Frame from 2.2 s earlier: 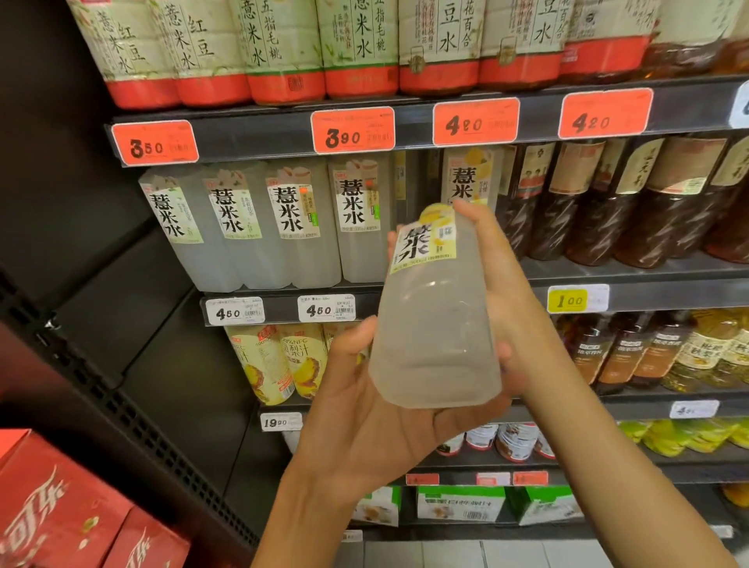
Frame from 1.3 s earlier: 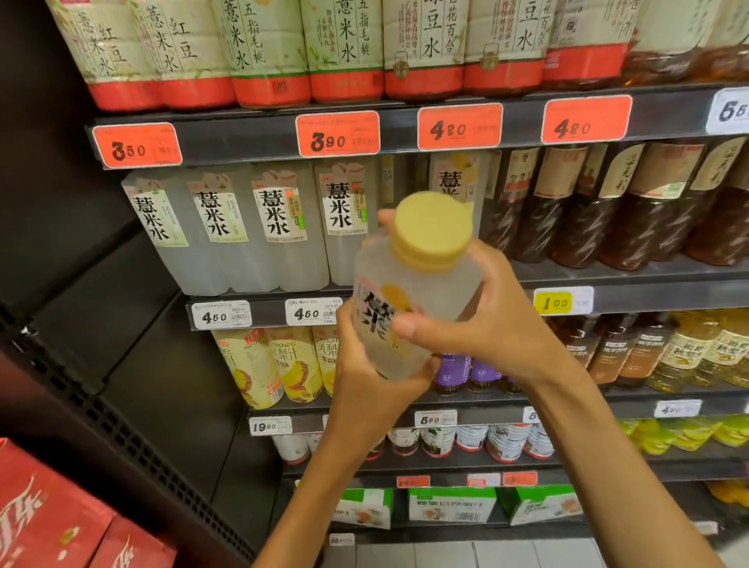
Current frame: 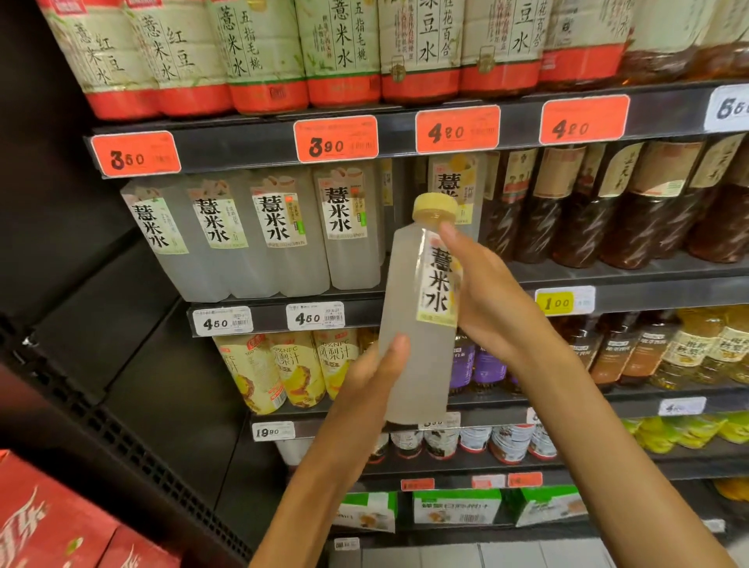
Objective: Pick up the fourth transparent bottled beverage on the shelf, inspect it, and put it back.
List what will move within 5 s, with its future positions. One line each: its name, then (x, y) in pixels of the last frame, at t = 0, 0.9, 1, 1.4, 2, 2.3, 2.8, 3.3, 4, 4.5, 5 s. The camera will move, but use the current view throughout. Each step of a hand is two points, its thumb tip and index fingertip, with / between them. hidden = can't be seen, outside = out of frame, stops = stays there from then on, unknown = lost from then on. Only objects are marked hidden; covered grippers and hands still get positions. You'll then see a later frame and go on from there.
clear barley water bottle with yellow cap: (423, 310) (453, 299) (460, 298) (445, 312) (419, 304) (427, 312) (420, 276) (404, 237) (403, 227) (401, 230) (403, 220)
left hand: (406, 341)/(428, 328) (472, 384)/(421, 310) (465, 382)/(426, 311) (447, 377)/(462, 353) (435, 365)/(430, 329) (430, 362)/(443, 335) (429, 317)/(426, 292) (409, 261)/(396, 236) (410, 287)/(375, 233) (409, 288)/(371, 243) (412, 286)/(373, 241)
right hand: (436, 232)/(410, 238) (495, 213)/(439, 212) (509, 209)/(445, 206) (491, 211)/(402, 216) (440, 211)/(415, 220) (432, 213)/(404, 229) (414, 190)/(405, 205) (415, 206)/(435, 182) (408, 218)/(432, 180) (406, 221)/(437, 185) (414, 216)/(440, 189)

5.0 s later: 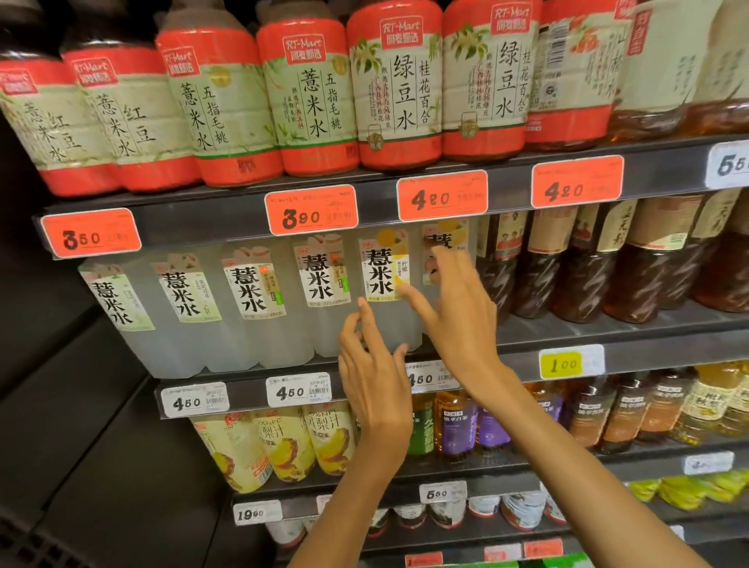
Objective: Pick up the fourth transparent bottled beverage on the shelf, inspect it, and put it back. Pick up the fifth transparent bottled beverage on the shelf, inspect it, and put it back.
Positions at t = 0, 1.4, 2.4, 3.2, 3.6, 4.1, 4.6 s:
clear barley water bottle with yellow cap: (448, 248) (497, 307) (581, 400) (598, 408) (603, 403) (612, 398) (617, 403)
left hand: (405, 351)/(359, 304) (523, 365)/(423, 317) (541, 404)/(574, 405) (540, 412)/(627, 436) (596, 429)/(597, 405) (554, 404)/(589, 399) (609, 431)/(595, 414)
right hand: (402, 280)/(429, 249) (482, 260)/(491, 242) (547, 252)/(512, 269) (531, 263)/(494, 279) (526, 254)/(521, 276) (538, 268)/(540, 270) (553, 270)/(487, 284)

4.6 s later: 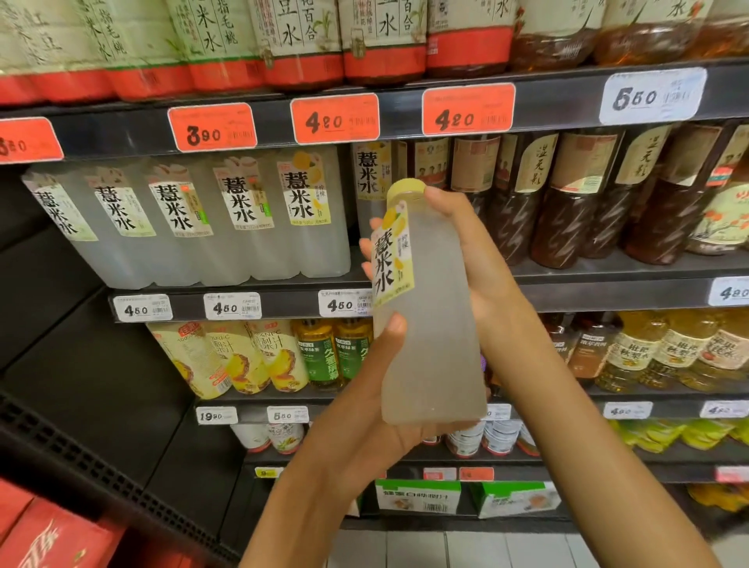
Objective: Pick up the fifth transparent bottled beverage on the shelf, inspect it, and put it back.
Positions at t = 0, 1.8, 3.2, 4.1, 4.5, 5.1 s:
clear barley water bottle with yellow cap: (425, 305) (416, 280) (411, 290) (435, 286) (429, 290) (416, 311)
left hand: (412, 326)/(451, 329) (399, 302)/(468, 315) (353, 275)/(379, 269) (447, 376)/(418, 321) (432, 364)/(438, 336) (400, 325)/(450, 323)
right hand: (420, 194)/(373, 209) (408, 188)/(380, 191) (394, 315)/(389, 220) (463, 176)/(419, 196) (444, 187)/(414, 201) (422, 212)/(376, 213)

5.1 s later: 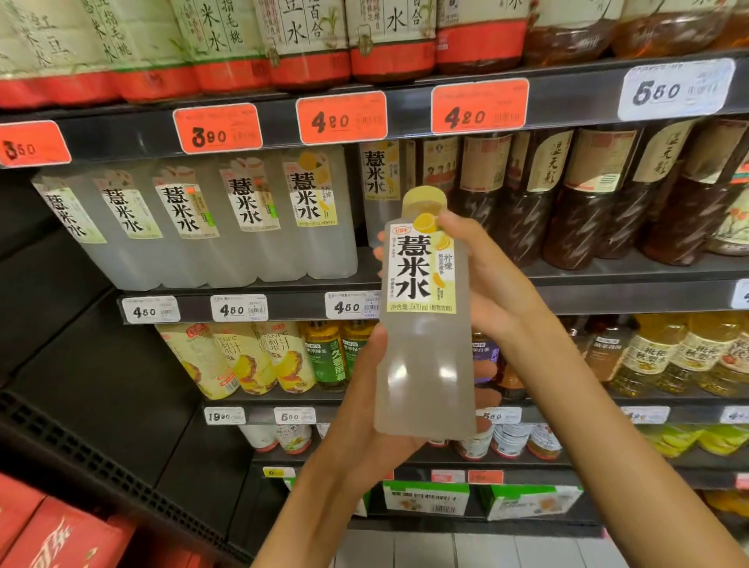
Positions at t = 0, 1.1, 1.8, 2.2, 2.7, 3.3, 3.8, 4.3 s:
clear barley water bottle with yellow cap: (425, 316) (436, 320) (430, 335) (429, 346) (434, 337) (443, 294) (442, 297) (437, 322)
left hand: (409, 331)/(461, 328) (395, 329)/(463, 353) (419, 351)/(490, 362) (411, 329)/(465, 334) (422, 338)/(481, 346) (464, 364)/(428, 312) (454, 375)/(421, 308) (445, 405)/(452, 346)
right hand: (432, 214)/(384, 214) (430, 210)/(396, 222) (437, 223)/(394, 229) (434, 244)/(407, 253) (427, 236)/(421, 247) (457, 230)/(428, 211) (441, 309)/(416, 237) (457, 237)/(377, 220)

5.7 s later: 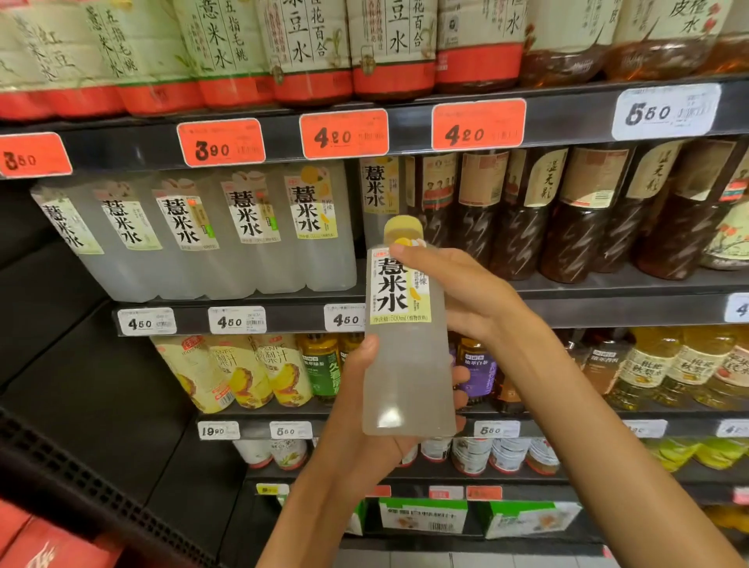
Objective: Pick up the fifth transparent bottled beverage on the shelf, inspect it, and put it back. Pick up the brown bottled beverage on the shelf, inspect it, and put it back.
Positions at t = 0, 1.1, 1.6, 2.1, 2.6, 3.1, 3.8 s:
clear barley water bottle with yellow cap: (407, 328) (376, 236) (380, 232) (380, 229) (378, 222) stops
brown drink bottle with white cap: (437, 201) (437, 201) (437, 201) (437, 201) (437, 201) (432, 231) (440, 241)
left hand: (393, 336)/(449, 346) (391, 272)/(365, 248) (401, 290)/(358, 241) (396, 291)/(353, 253) (401, 279)/(361, 239) (455, 281)/(414, 242) (460, 275)/(406, 246)
right hand: (389, 254)/(380, 259) (358, 176)/(383, 188) (374, 198)/(401, 189) (383, 210)/(409, 196) (381, 212)/(408, 211) (419, 174)/(441, 194) (436, 163)/(457, 189)

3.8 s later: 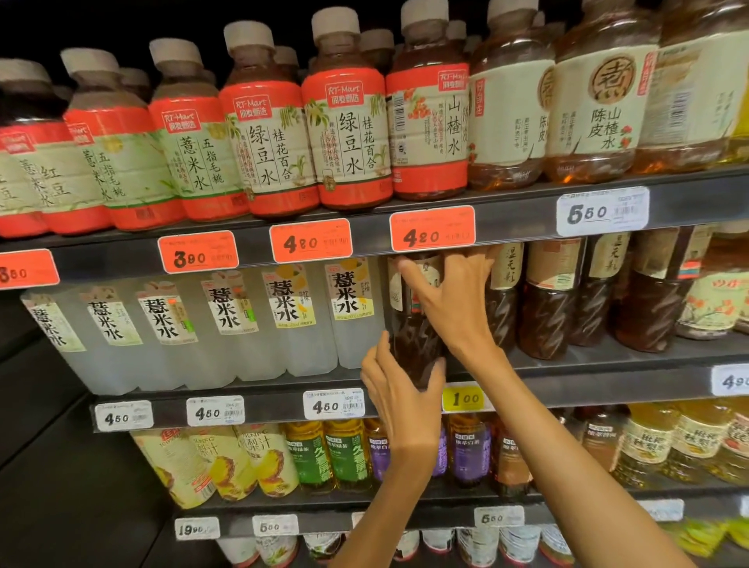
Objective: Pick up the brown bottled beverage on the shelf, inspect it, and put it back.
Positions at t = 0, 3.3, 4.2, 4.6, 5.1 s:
brown drink bottle with white cap: (417, 322) (422, 423) (408, 392) (418, 397) (417, 388)
left hand: (437, 358)/(383, 330) (418, 481)/(422, 469) (421, 446)/(392, 384) (436, 479)/(407, 413) (462, 502)/(412, 412)
right hand: (402, 257)/(425, 278) (438, 283)/(432, 301) (377, 429)/(369, 357) (382, 421)/(374, 353) (388, 305)/(380, 296)

